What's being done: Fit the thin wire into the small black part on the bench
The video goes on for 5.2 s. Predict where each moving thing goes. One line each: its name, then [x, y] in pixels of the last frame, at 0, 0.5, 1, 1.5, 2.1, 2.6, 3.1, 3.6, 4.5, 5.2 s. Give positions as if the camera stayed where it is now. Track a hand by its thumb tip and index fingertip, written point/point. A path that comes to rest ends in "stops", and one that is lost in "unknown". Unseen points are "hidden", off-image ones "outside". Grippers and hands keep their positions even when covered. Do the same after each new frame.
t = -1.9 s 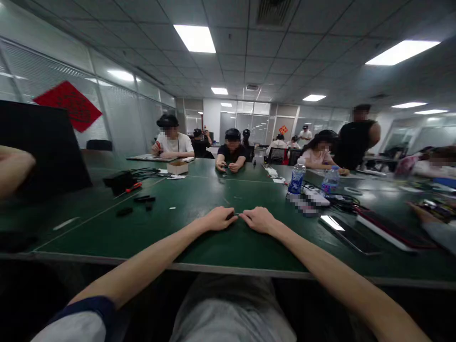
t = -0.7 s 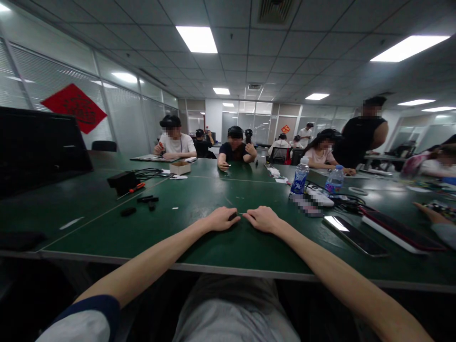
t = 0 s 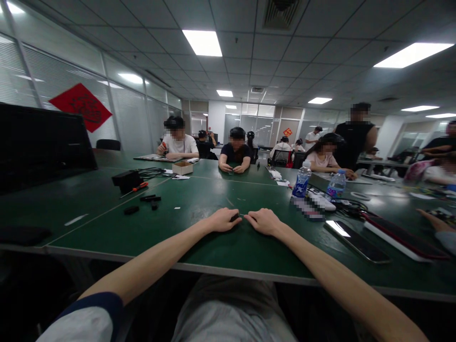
right hand: [247, 218]/[253, 222] [246, 217]/[252, 222] [247, 218]/[255, 222] [247, 219]/[255, 222] [246, 223]/[245, 215] [245, 223]/[244, 217] [246, 224]/[244, 219] [244, 225]/[249, 220] [245, 219]/[254, 222] [244, 221]/[252, 224]

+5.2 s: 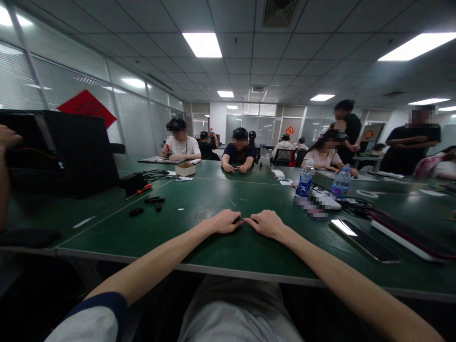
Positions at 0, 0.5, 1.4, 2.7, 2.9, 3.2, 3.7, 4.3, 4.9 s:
right hand: [246, 221]/[255, 225] [237, 235]/[243, 235] [248, 220]/[256, 223] [244, 223]/[251, 225] [251, 218]/[259, 222] [246, 221]/[253, 224] stops

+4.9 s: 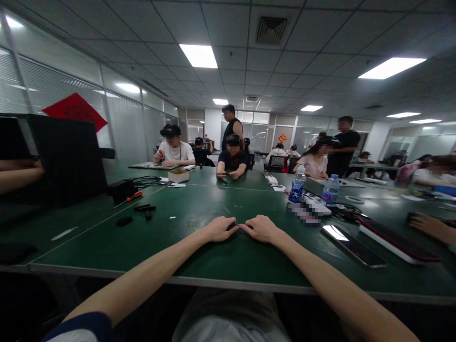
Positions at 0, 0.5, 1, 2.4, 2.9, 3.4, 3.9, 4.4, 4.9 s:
right hand: [242, 227]/[250, 231] [243, 228]/[252, 232] [243, 228]/[250, 232] [242, 233]/[241, 229] [243, 231]/[244, 231] [243, 231]/[244, 231] [241, 231]/[242, 230] stops

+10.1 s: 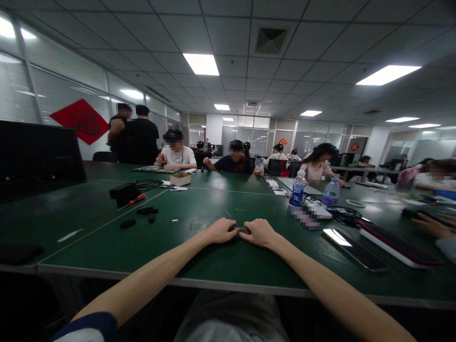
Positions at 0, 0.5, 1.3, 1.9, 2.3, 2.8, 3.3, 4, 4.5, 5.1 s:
right hand: [241, 235]/[248, 233] [243, 228]/[250, 232] [243, 228]/[250, 232] [242, 230]/[250, 233] [242, 232]/[251, 235] [245, 226]/[251, 231] [241, 230]/[249, 232] [235, 238]/[239, 238] [246, 226]/[252, 231] [242, 230]/[249, 235]

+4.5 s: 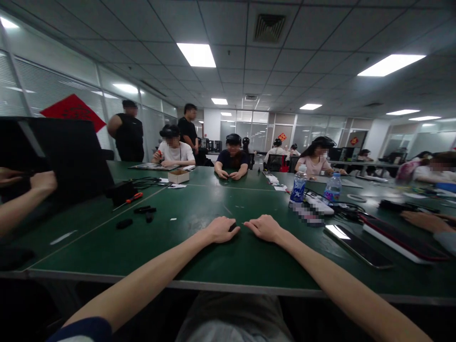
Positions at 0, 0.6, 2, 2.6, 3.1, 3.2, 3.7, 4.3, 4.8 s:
green-handled pliers: hidden hidden [240, 228] [242, 228] [240, 228] [239, 229] [251, 246] [255, 232] [245, 218]
left hand: [240, 229]/[233, 229] [240, 230]/[234, 228] [240, 231]/[235, 229] [239, 229]/[234, 227] [238, 225]/[232, 224] [237, 224]/[231, 222] [236, 220]/[230, 221] [241, 224]/[233, 226] [236, 220]/[229, 222]
right hand: [247, 225]/[252, 229] [242, 229]/[250, 233] [241, 231]/[247, 234] [242, 230]/[247, 233] [241, 230]/[246, 233] [241, 231]/[246, 235] [235, 231]/[241, 242] [245, 216]/[246, 226] [244, 217]/[249, 226]

